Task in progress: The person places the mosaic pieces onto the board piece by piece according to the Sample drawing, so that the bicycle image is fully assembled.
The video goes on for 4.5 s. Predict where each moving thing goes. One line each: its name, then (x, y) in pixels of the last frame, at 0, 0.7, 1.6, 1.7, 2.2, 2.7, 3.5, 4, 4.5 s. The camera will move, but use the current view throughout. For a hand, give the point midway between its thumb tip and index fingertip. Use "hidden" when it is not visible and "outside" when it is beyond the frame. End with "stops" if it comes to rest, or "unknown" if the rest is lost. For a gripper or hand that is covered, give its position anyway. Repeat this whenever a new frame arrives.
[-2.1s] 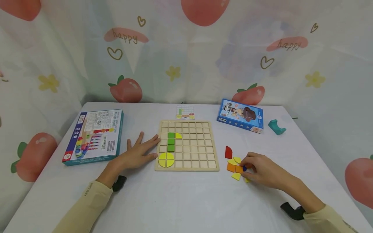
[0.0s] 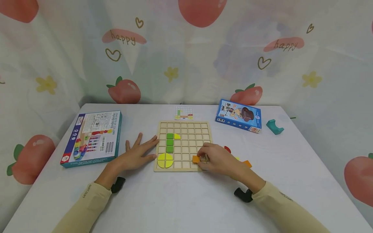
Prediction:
orange square tile: (196, 159) (184, 157) (178, 156) stops
right hand: (205, 160) (193, 158) (186, 157) (186, 157) (186, 157) (191, 157) (218, 157) (230, 162) (238, 169)

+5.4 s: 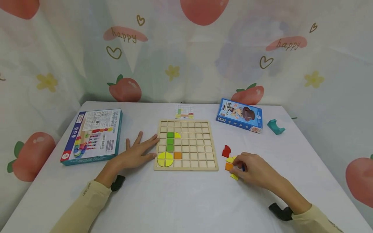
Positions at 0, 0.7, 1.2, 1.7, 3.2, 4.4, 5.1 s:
orange square tile: (229, 166) (227, 166) (227, 166) (225, 165) (196, 157) (186, 155) (186, 155)
right hand: (237, 170) (235, 169) (236, 169) (234, 167) (206, 159) (195, 157) (195, 157)

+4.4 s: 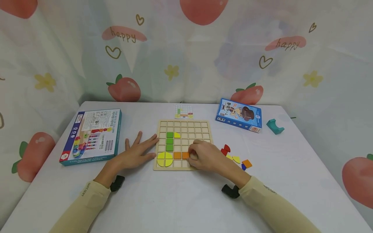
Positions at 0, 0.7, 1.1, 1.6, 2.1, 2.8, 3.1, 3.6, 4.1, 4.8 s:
right hand: (194, 157) (195, 156) (195, 157) (209, 157) (228, 161) (252, 164) stops

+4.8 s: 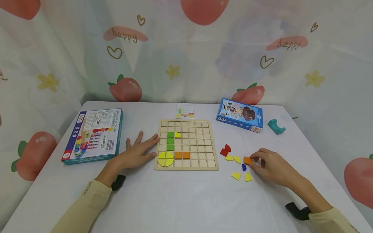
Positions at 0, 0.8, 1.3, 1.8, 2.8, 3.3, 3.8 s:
orange square tile: (248, 161) (231, 158) (221, 157) (211, 156) (195, 155) stops
right hand: (255, 164) (239, 160) (230, 159) (220, 158) (204, 157) stops

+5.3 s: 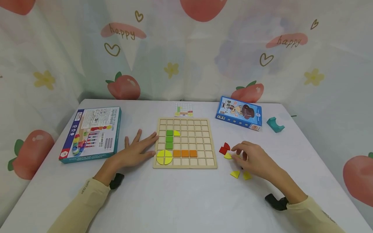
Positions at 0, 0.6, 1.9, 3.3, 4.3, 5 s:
blue semicircle tile: hidden (243, 166) (238, 163) (197, 162) (185, 160) (185, 159)
right hand: (238, 156) (248, 165) (243, 165) (203, 164) (190, 162) (191, 161)

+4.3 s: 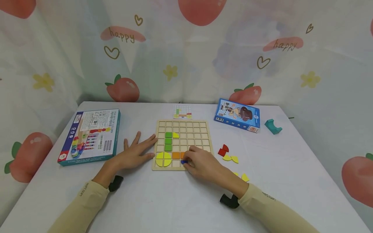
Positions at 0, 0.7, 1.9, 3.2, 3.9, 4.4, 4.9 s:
right hand: (189, 164) (190, 163) (204, 161) (235, 160) (241, 161) stops

